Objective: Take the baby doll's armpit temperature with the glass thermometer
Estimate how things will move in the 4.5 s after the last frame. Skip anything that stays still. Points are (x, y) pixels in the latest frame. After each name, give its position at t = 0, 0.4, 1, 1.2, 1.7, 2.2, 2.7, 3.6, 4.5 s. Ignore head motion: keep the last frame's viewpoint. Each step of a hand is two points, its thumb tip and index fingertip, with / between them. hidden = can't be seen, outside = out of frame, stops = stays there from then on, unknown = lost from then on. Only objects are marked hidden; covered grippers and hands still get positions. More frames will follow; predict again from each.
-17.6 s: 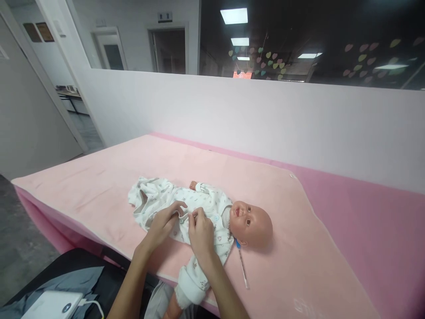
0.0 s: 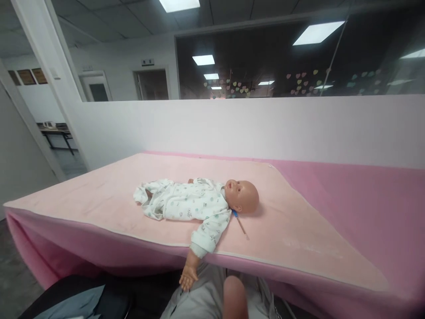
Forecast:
glass thermometer with blue cap: (241, 225) (241, 225) (248, 225) (248, 181) (232, 158) (235, 169) (234, 166) (240, 203) (242, 226)

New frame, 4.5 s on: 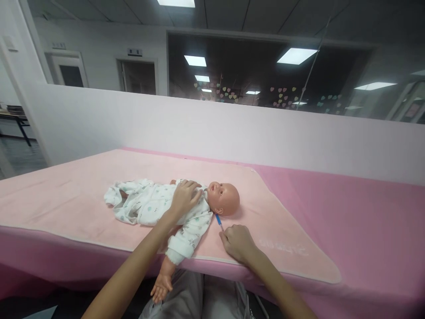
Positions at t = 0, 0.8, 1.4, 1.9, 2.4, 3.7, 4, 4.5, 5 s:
left hand: (200, 191)/(201, 189) (195, 193)/(198, 194) (193, 196)/(198, 193) (195, 196)/(198, 190) (198, 196)/(201, 194) (181, 199)/(183, 198) (181, 197)/(183, 197) stops
right hand: (223, 231)/(227, 237) (198, 197)/(193, 189) (201, 195)/(196, 189) (202, 195)/(197, 189) (202, 194)/(196, 190) (190, 198)/(185, 196) (189, 198)/(185, 198) stops

